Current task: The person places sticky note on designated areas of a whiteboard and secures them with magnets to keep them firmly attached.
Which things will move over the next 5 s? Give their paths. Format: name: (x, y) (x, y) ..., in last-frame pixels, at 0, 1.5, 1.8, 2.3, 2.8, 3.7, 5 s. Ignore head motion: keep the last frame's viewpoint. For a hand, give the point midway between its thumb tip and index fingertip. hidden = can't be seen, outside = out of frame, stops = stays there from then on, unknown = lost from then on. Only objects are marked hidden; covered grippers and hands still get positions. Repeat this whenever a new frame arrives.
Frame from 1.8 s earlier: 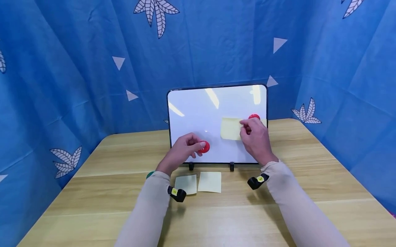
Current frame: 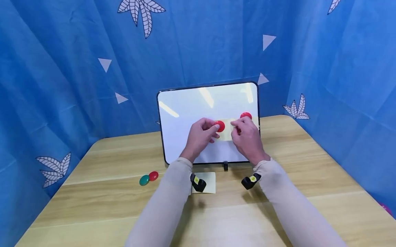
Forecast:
red round magnet: (220, 126) (225, 118) stops
left hand: (217, 125) (222, 113) (222, 113) (219, 123) (221, 145) (203, 160) (170, 162)
right hand: (229, 127) (232, 127) (231, 126) (233, 127) (223, 137) (205, 159) (201, 174)

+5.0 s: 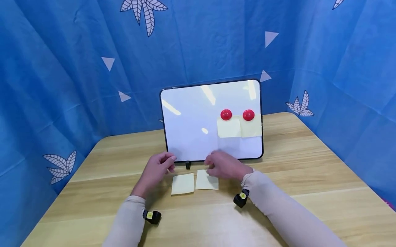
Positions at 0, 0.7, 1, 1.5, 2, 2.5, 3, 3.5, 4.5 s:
left hand: (173, 159) (150, 158) (146, 160) (145, 162) (145, 165) (146, 171) (147, 173) stops

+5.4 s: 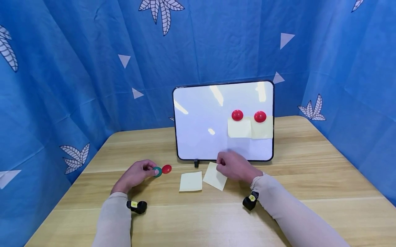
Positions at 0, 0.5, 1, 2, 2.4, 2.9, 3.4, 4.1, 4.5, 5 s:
green round magnet: (157, 172) (157, 172) (157, 171) (157, 171) (157, 171) (157, 171) (156, 171) (156, 165) (162, 161) (165, 151)
yellow sticky note: (215, 176) (215, 172) (212, 167) (213, 151) (213, 145) (210, 142) (211, 129) (214, 129) stops
right hand: (218, 167) (217, 164) (216, 159) (219, 148) (221, 144) (218, 140) (216, 127) (218, 130) stops

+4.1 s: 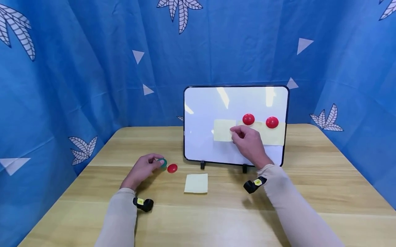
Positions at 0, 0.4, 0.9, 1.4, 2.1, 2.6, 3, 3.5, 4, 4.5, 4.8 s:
green round magnet: (162, 163) (169, 160) (173, 149) (192, 143) (205, 137) (214, 132) (218, 129) (223, 128) (225, 124) stops
left hand: (161, 160) (168, 156) (170, 147) (189, 141) (203, 135) (211, 129) (215, 127) (220, 126) stops

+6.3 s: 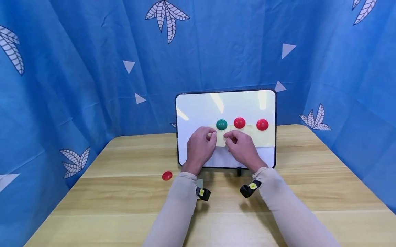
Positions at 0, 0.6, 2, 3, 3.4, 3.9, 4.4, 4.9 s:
left hand: (213, 133) (211, 143) (187, 157) (165, 165) (161, 166) (163, 169) stops
right hand: (222, 138) (219, 146) (201, 176) (198, 189) (198, 188) (200, 187) (204, 184) (207, 179)

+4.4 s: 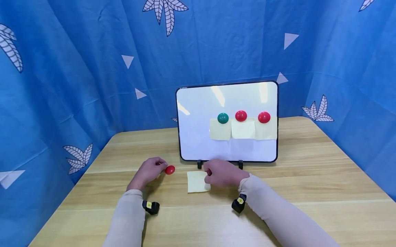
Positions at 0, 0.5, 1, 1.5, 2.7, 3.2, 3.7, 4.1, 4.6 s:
yellow sticky note: (199, 182) (205, 181) (204, 177) (204, 177) (205, 176) (205, 176) (204, 175) (204, 171) (200, 160)
right hand: (206, 178) (209, 173) (202, 170) (204, 174) (204, 175) (204, 175) (203, 172) (204, 168) (199, 157)

